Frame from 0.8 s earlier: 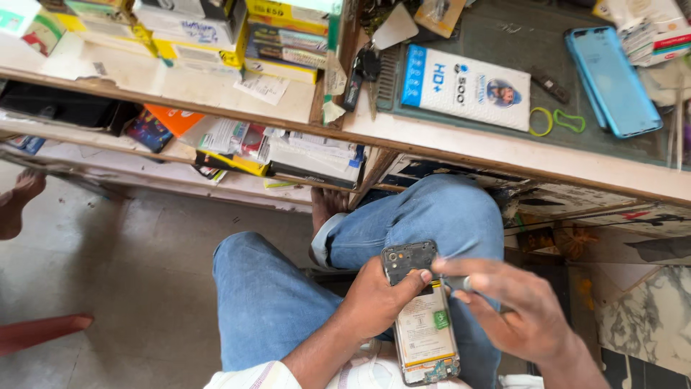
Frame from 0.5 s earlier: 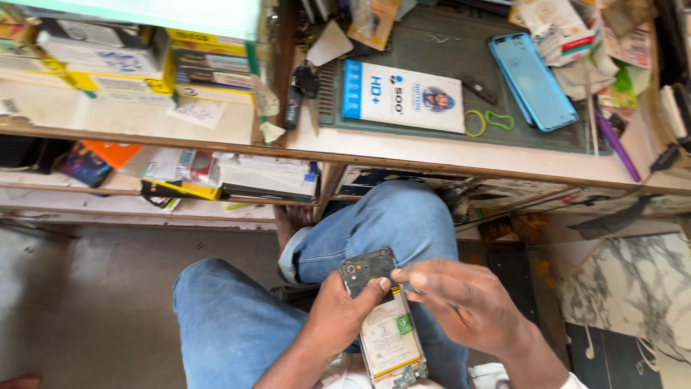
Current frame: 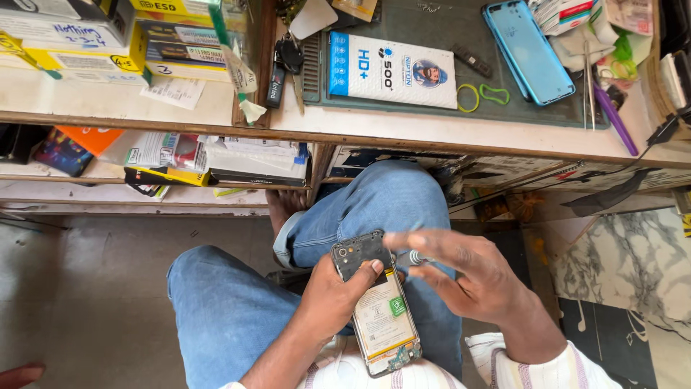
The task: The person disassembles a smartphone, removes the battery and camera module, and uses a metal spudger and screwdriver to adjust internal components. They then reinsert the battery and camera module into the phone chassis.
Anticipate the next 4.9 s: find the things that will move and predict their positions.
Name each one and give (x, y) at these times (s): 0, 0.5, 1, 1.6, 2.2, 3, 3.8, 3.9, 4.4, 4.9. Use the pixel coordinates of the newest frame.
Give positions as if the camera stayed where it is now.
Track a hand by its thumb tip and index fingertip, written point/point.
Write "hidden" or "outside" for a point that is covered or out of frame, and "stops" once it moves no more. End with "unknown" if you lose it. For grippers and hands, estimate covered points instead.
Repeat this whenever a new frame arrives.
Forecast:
opened smartphone with exposed battery: (377, 304) (379, 304) (377, 299) (377, 297) (387, 305) (399, 304) stops
silver precision screwdriver: (409, 258) (475, 177) outside outside (501, 109) (420, 245) (416, 243) (416, 245) (394, 295) (387, 294)
left hand: (378, 264)/(386, 268) (379, 262)/(389, 269) (378, 260)/(387, 266) (378, 259)/(387, 266) (392, 271)/(396, 275) (413, 282)/(408, 280) (409, 279)/(405, 283) (408, 277)/(404, 280) (404, 279)/(407, 272) (401, 282)/(405, 277)
right hand: (410, 278)/(417, 234) (447, 196)/(462, 171) outside outside (486, 113)/(530, 77) (410, 259)/(430, 209) (408, 258)/(428, 210) (406, 261)/(429, 213) (399, 319)/(400, 299) (391, 312)/(395, 289)

